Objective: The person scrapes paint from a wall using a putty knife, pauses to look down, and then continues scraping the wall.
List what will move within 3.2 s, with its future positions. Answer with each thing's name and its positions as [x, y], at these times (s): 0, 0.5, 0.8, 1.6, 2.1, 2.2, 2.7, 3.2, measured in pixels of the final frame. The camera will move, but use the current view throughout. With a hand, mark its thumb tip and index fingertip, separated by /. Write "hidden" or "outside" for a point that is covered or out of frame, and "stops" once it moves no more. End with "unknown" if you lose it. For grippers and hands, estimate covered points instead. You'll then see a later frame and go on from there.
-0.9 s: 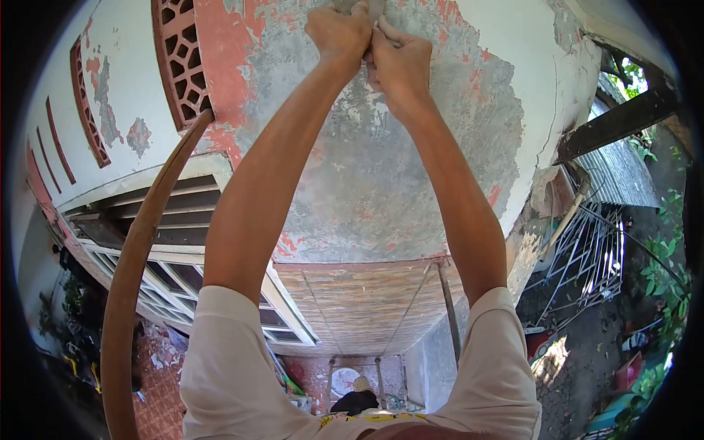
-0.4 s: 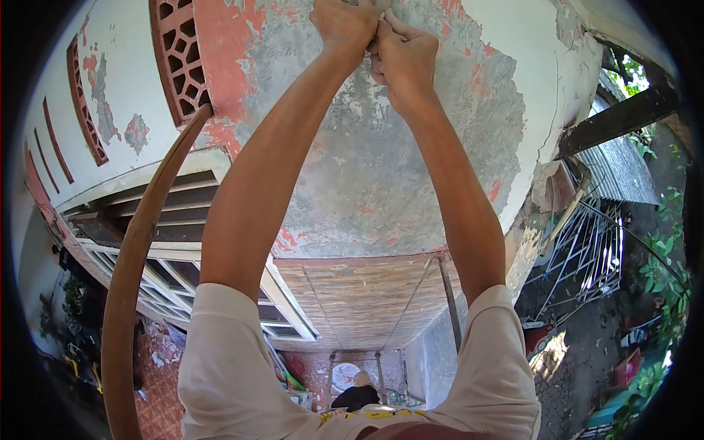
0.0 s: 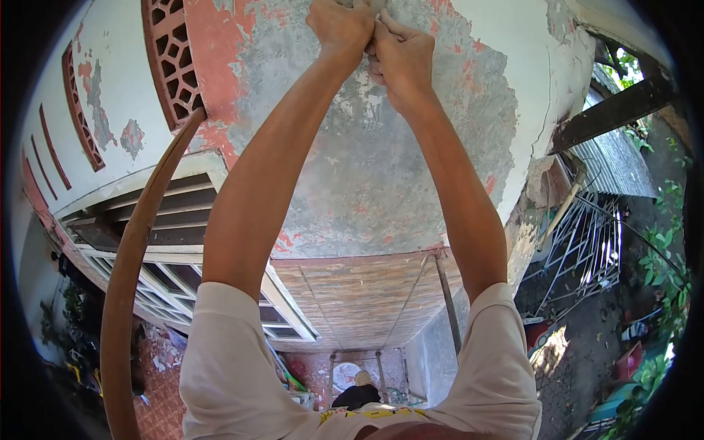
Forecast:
metal putty knife: [370, 4] [375, 5] [384, 5] [395, 8] [402, 8] [405, 6] [410, 4] [383, 8]
left hand: outside/[353, 15] [375, 2]/[366, 16] outside/[360, 13] outside/[371, 10] outside/[381, 14] outside/[383, 13] outside/[389, 7] [381, 8]/[374, 24]
right hand: [376, 18]/[365, 37] [383, 20]/[372, 37] [390, 17]/[378, 36] [399, 15]/[388, 31] [404, 21]/[394, 37] [406, 19]/[396, 36] [412, 14]/[401, 29] [391, 30]/[387, 33]

